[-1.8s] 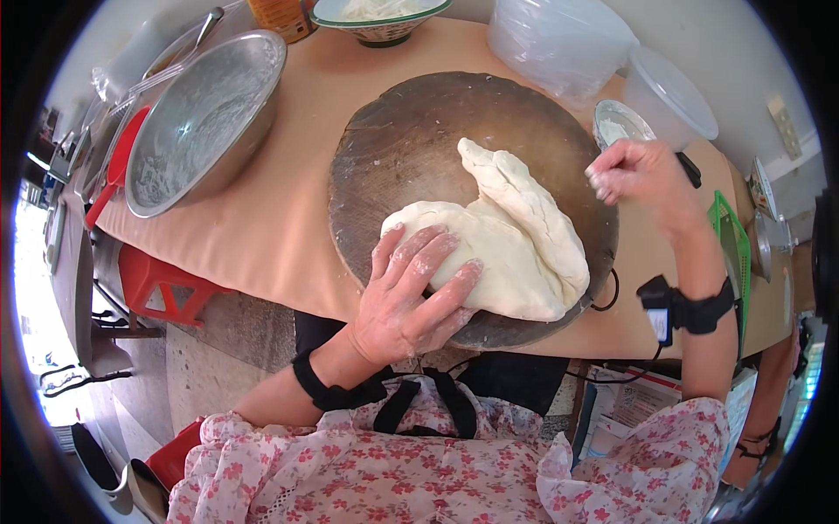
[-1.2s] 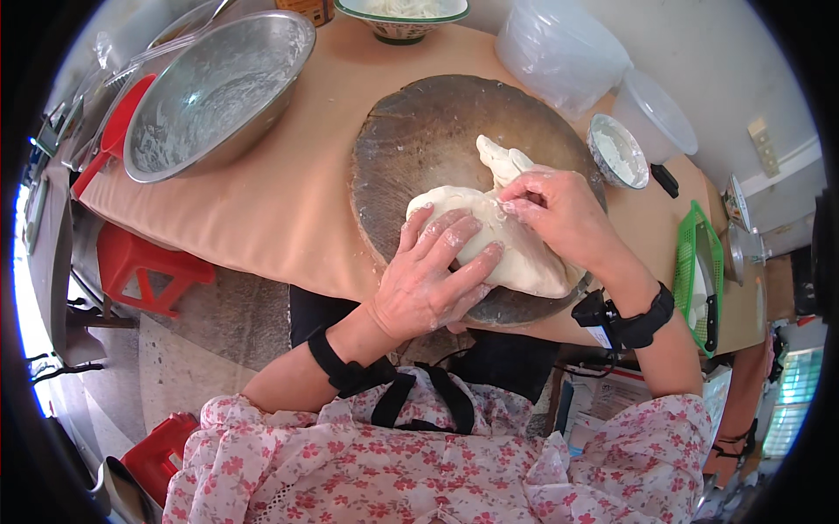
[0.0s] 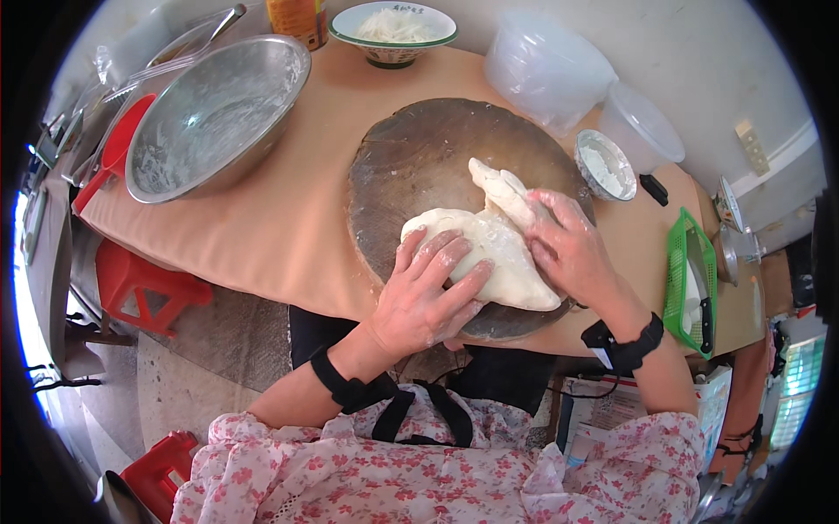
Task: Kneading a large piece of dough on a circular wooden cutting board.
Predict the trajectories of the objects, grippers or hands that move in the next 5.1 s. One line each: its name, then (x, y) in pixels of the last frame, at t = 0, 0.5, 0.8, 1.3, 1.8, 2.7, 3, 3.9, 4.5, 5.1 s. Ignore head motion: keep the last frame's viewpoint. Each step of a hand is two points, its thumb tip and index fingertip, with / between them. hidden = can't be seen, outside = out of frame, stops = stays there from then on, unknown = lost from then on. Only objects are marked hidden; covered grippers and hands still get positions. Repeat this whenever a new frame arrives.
large piece of white dough: (493, 246) (496, 247) (478, 249) (485, 266) (479, 262) (487, 271) (489, 269) (483, 230) (493, 271) (492, 232)
left hand: (469, 303)/(488, 265) (467, 298)/(491, 261) (468, 292)/(489, 258) (484, 241)/(492, 205) (468, 242)/(467, 204) (474, 273)/(473, 219) (483, 298)/(491, 224) (501, 212)/(486, 185) (463, 279)/(497, 238) (479, 217)/(488, 183)
right hand: (535, 248)/(528, 232) (518, 198)/(512, 177) (494, 246)/(477, 223) (505, 290)/(490, 261) (503, 260)/(497, 213) (523, 280)/(526, 242) (519, 284)/(523, 248) (519, 203)/(517, 197) (537, 290)/(555, 271) (508, 214)/(520, 212)

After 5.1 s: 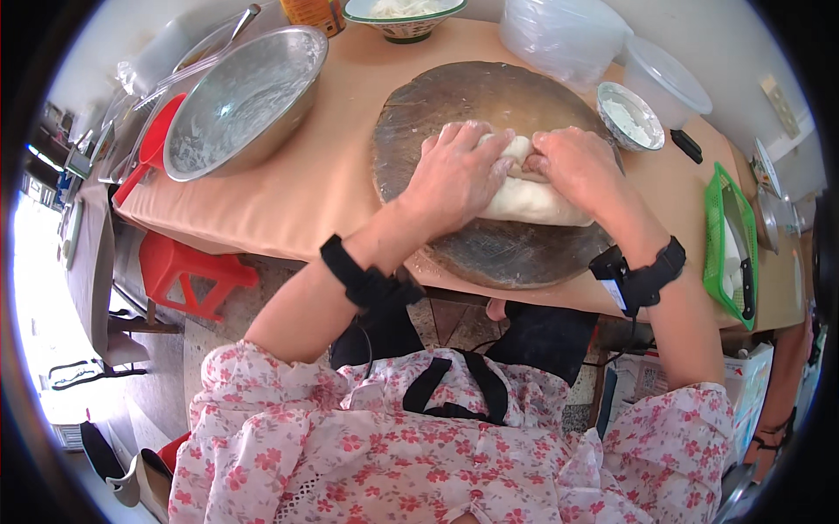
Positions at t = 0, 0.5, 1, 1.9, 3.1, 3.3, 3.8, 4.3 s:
large piece of white dough: (516, 183) (519, 187) (512, 189) (508, 196) (503, 186) (498, 187) (503, 188) (507, 187)
left hand: (500, 168)/(506, 134) (495, 178)/(507, 136) (484, 203)/(495, 153) (476, 217)/(482, 163) (492, 205)/(471, 136) stops
right hand: (531, 165)/(544, 163) (545, 176)/(541, 144) (644, 148)/(643, 139) (623, 141)/(615, 135) (515, 167)/(507, 162) (500, 162)/(489, 156) (542, 172)/(533, 164) (568, 193)/(545, 180)

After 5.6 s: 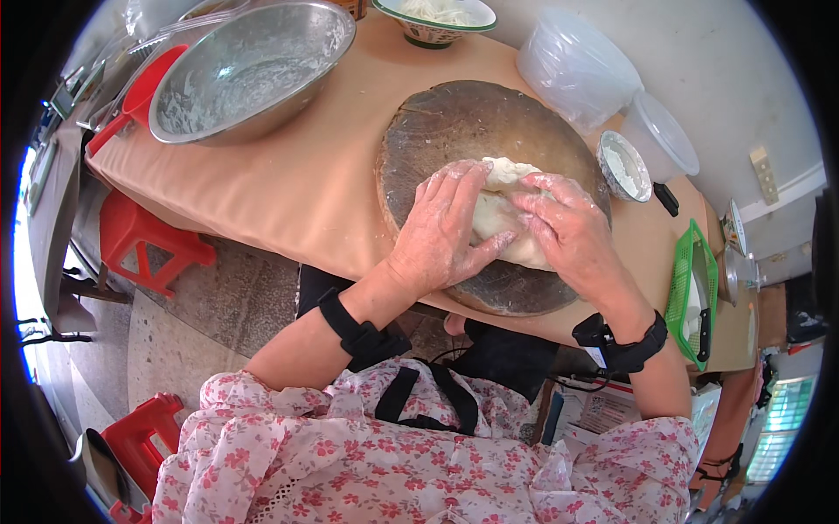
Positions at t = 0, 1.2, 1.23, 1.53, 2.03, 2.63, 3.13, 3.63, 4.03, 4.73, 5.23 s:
large piece of white dough: (501, 215) (500, 211) (500, 211) (508, 215) (516, 215) (505, 214) (514, 214) (515, 213) (512, 212) (508, 215) (518, 228)
left hand: (500, 237)/(488, 169) (500, 239)/(488, 172) (500, 239)/(488, 173) (501, 241)/(490, 178) (498, 238)/(493, 181) (498, 237)/(491, 186) (496, 233)/(489, 182) (497, 235)/(489, 182) (500, 238)/(491, 185) (495, 204)/(492, 189) (498, 217)/(518, 188)
right hand: (526, 223)/(517, 203) (524, 198)/(542, 186) (522, 198)/(540, 183) (521, 200)/(540, 178) (553, 203)/(547, 185) (537, 217)/(522, 187) (573, 211)/(562, 194) (577, 195)/(562, 192) (544, 182)/(543, 158) (540, 213)/(533, 177) (562, 225)/(557, 191)

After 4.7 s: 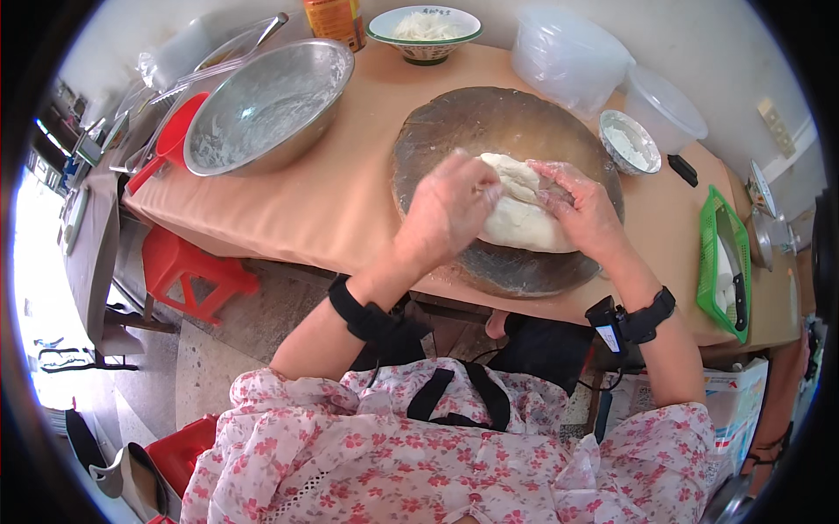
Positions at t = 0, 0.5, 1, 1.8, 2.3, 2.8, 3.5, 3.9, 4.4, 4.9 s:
large piece of white dough: (511, 204) (521, 215) (504, 223) (511, 204) (510, 208) (515, 226) (511, 220) (516, 213) stops
left hand: (495, 195)/(491, 183) (501, 208)/(516, 178) (490, 262)/(505, 220) (500, 228)/(501, 172) (510, 176)/(510, 140) (497, 233)/(505, 180) (499, 220)/(498, 177) (504, 207)/(497, 169) stops
right hand: (542, 199)/(529, 166) (562, 204)/(551, 173) (541, 242)/(541, 228) (538, 203)/(541, 190) (544, 198)/(544, 176) (542, 237)/(551, 204) (530, 223)/(530, 184) (534, 213)/(541, 186) (561, 267)/(591, 266) (597, 422)/(633, 373)

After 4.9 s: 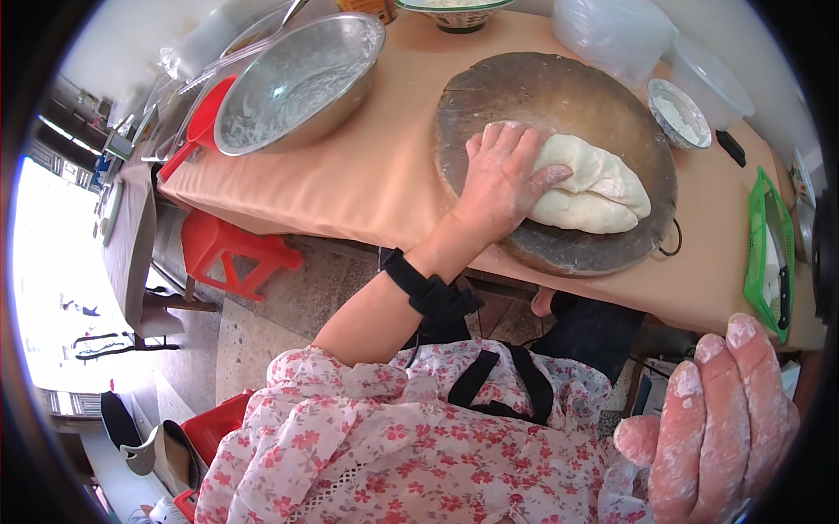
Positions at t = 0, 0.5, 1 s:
right hand: (646, 426)/(690, 374) (607, 380)/(650, 344) (578, 369)/(608, 342)

